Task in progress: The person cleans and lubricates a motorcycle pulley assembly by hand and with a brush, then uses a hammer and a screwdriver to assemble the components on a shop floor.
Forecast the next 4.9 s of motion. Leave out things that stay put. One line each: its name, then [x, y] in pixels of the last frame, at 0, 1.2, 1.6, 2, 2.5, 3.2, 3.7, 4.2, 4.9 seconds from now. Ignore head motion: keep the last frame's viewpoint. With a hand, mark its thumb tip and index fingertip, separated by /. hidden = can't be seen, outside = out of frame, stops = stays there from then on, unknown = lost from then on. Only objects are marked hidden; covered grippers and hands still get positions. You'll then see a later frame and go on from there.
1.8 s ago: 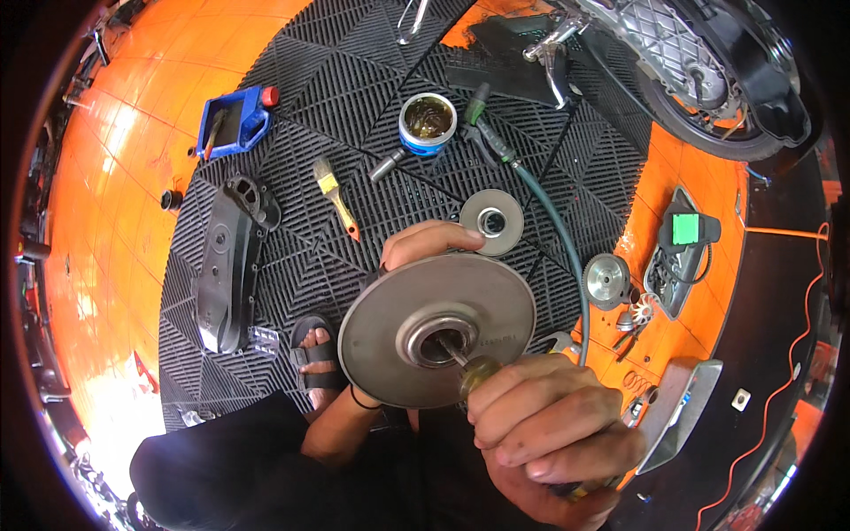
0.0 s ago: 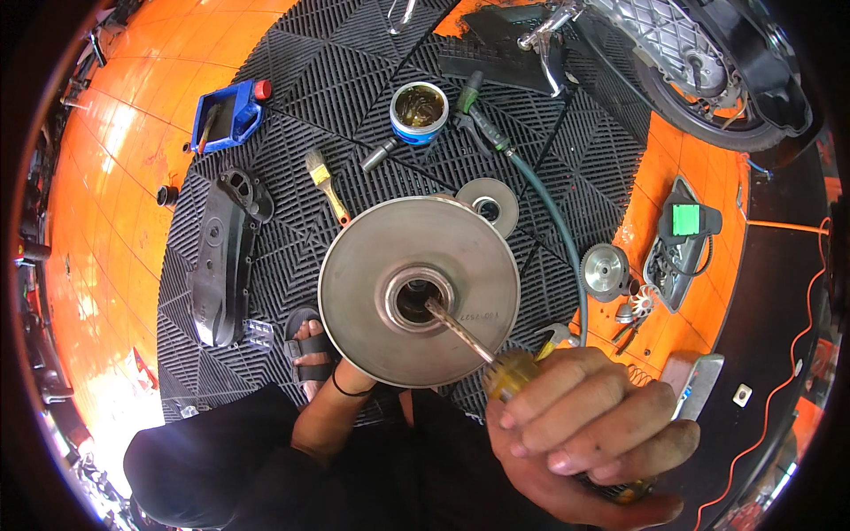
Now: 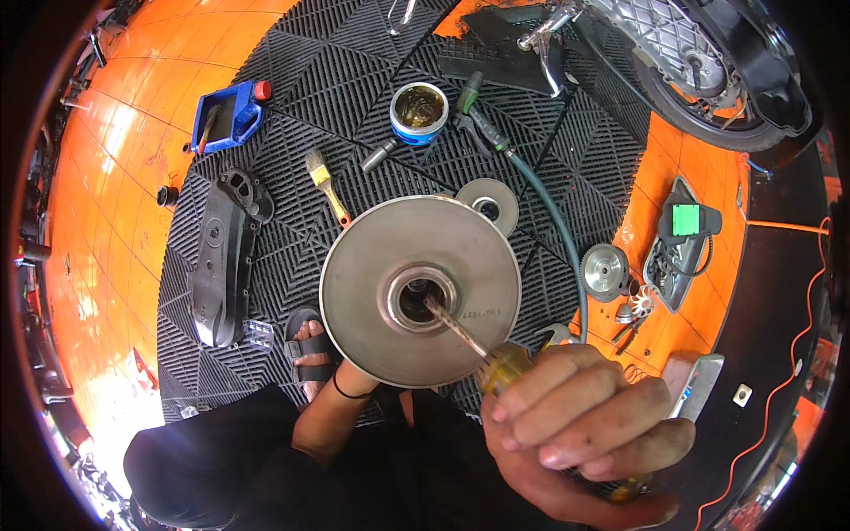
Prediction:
large steel pulley half with hub: [420, 292] [411, 277] [390, 271] [392, 274] [329, 234] [186, 234] [150, 249] [135, 259] [150, 267]
screwdriver with yellow and black handle: [511, 373] [595, 347] [539, 283] [521, 282] [519, 281] [512, 281] [529, 289] [527, 292] [522, 287]
left hand: [440, 322]/[443, 255] [423, 314]/[414, 221] [404, 307]/[387, 216] [415, 292]/[397, 203] [340, 263]/[316, 226] [177, 256]/[174, 256] [142, 247]/[137, 260] [120, 249]/[121, 268] [131, 266]/[137, 276]
right hand: [604, 482]/[588, 451] [717, 417]/[665, 387] [542, 263]/[536, 275] [505, 273]/[519, 280] [506, 274]/[519, 273] [493, 280]/[506, 264] [514, 282]/[536, 272] [513, 281]/[534, 275] [510, 282]/[528, 271]

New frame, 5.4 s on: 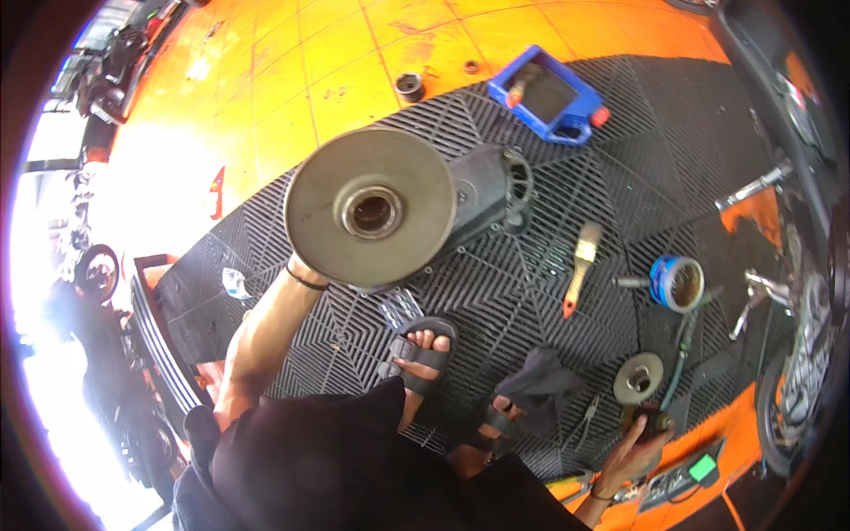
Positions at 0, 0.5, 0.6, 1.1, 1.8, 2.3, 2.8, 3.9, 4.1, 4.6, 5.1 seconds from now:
large steel pulley half with hub: hidden hidden hidden hidden [424, 285] [409, 290] [400, 272] [298, 297] [324, 291] [388, 283] [420, 302]
screwdriver with yellow and black handle: [643, 422] [566, 444] [538, 414] [478, 373] [577, 379] [490, 376] [524, 342] hidden hidden hidden hidden
dark grey rag: [539, 385] [539, 385] [539, 385] [539, 385] [539, 385] [539, 385] [539, 385] [539, 385] [539, 385] [557, 381] [543, 414]
right hand: [644, 419]/[662, 417] [557, 528]/[653, 494] [534, 495]/[623, 481] [524, 456]/[577, 461] [602, 443]/[651, 404] [512, 434]/[574, 406] [588, 391]/[593, 353] [428, 346]/[426, 319] [498, 380]/[509, 349] [533, 395]/[538, 372] [561, 409]/[569, 398]

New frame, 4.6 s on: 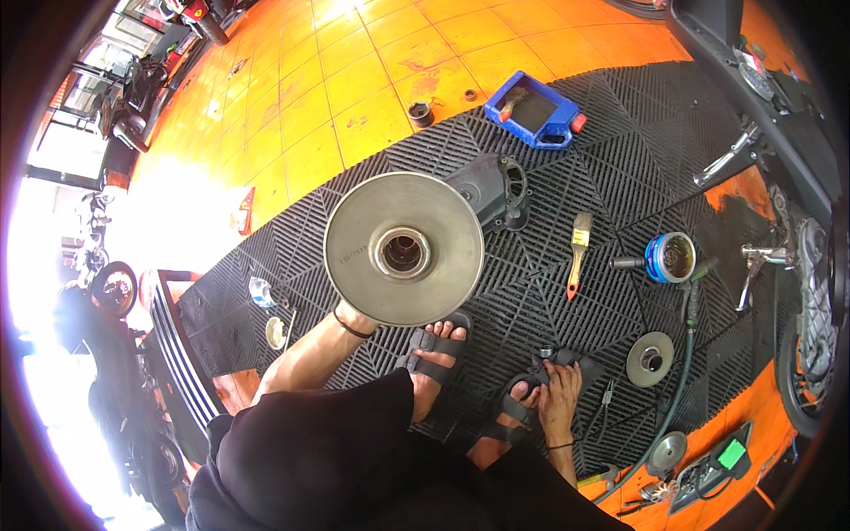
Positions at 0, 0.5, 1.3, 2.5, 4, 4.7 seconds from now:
large steel pulley half with hub: [404, 250] [430, 257] [522, 274] [513, 277] [525, 325] [512, 297]
dark grey rag: [568, 369] [558, 400] hidden hidden hidden hidden
left hand: [374, 237]/[395, 259] [422, 234]/[438, 265] [517, 279]/[518, 260] [507, 279]/[503, 270] [528, 328]/[545, 297] [498, 323]/[511, 279]
right hand: [546, 387]/[549, 362] [574, 393]/[581, 382] [591, 457]/[622, 442] [673, 287]/[676, 262] [526, 382]/[533, 331] [565, 393]/[575, 347]

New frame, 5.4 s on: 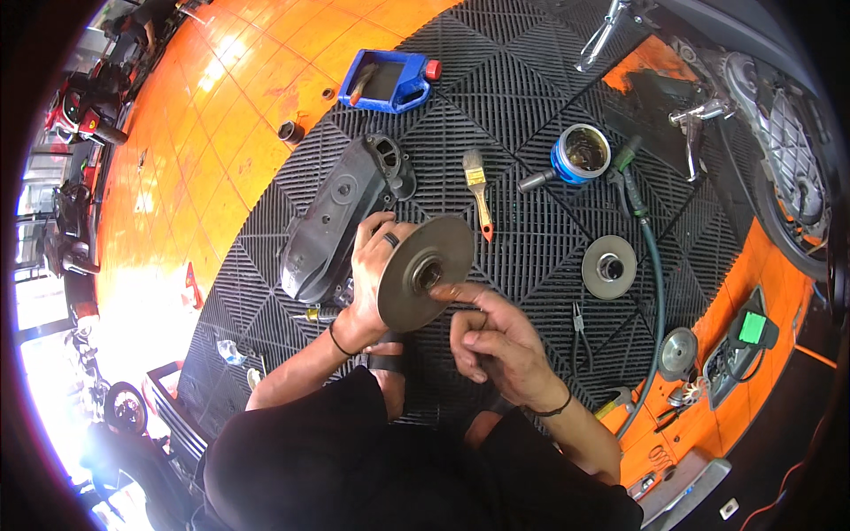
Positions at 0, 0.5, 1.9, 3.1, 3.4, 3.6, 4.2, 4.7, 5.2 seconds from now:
large steel pulley half with hub: [425, 273] [434, 279] [399, 280] [418, 282] [418, 274] [416, 280] [417, 275] [397, 264] [384, 272]
left hand: [444, 281]/[435, 244] [442, 297]/[449, 253] [410, 309]/[413, 267] [435, 273]/[424, 246] [432, 280]/[430, 232] [422, 300]/[433, 246] [428, 289]/[430, 243] [416, 276]/[414, 237] [411, 307]/[398, 249]
right hand: [455, 343]/[440, 285] [451, 320]/[434, 276] [530, 282]/[475, 251] [480, 313]/[409, 270] [437, 342]/[413, 273] [463, 310]/[420, 277] [441, 333]/[413, 267] [584, 197]/[582, 169] [595, 192]/[593, 155]

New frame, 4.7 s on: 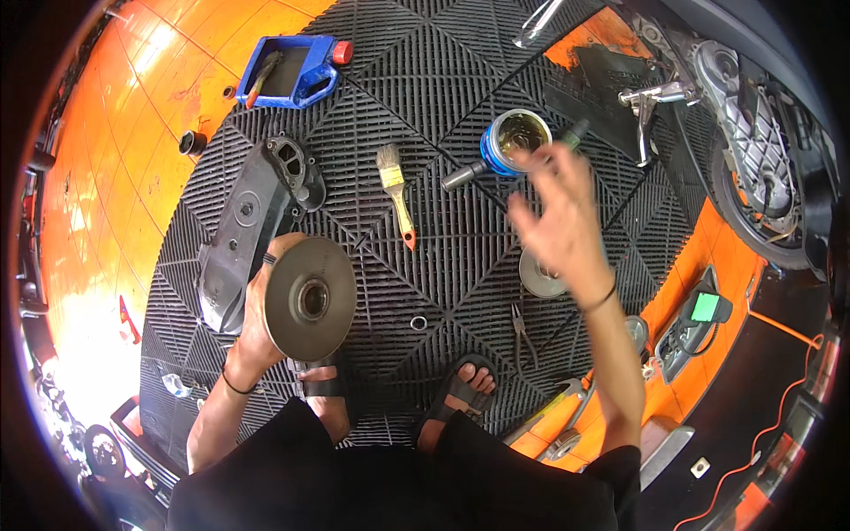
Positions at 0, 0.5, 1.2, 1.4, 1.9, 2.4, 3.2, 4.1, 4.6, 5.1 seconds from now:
large steel pulley half with hub: [309, 299] [299, 307] [305, 315] [310, 309] [332, 322] [329, 319] [315, 308] [325, 283] [323, 303] [312, 278]
left hand: [333, 308]/[324, 265] [333, 342]/[311, 276] [329, 342]/[315, 279] [323, 345]/[307, 287] [355, 346]/[342, 284] [342, 312]/[330, 270] [328, 288]/[314, 254] [341, 331]/[339, 289] [341, 312]/[331, 274] [328, 292]/[308, 262]
right hand: [525, 201]/[523, 168] [537, 182]/[536, 141] [537, 171]/[540, 132] [565, 193]/[564, 141] [387, 402]/[343, 327] [373, 367]/[330, 323] [339, 384]/[310, 312] [374, 346]/[333, 298] [359, 358]/[334, 305] [348, 385]/[318, 316]

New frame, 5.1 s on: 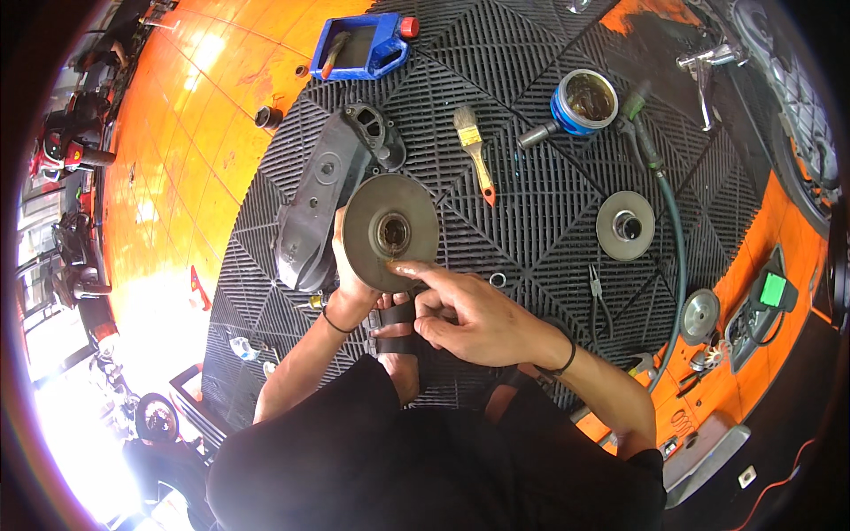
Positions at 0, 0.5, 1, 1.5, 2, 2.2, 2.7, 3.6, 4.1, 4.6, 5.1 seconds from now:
large steel pulley half with hub: [390, 234] [407, 252] [405, 249] [409, 248] [401, 247] [407, 258] [407, 265] [400, 258] [388, 252] [402, 258] [408, 282]
left hand: [406, 246]/[386, 219] [423, 262]/[412, 223] [414, 253]/[402, 207] [422, 257]/[410, 239] [421, 265]/[407, 239] [430, 281]/[417, 237] [424, 317]/[417, 253] [416, 274]/[403, 242] [409, 268]/[393, 234] [413, 281]/[398, 233] [424, 307]/[418, 252]
right hand: [423, 327]/[397, 259] [432, 290]/[412, 252] [464, 259]/[430, 226] [452, 281]/[420, 229] [460, 300]/[422, 241] [418, 331]/[414, 225] [483, 322]/[418, 243] [410, 356]/[397, 264] [444, 352]/[419, 263] [494, 309]/[410, 257] [479, 278]/[484, 228]

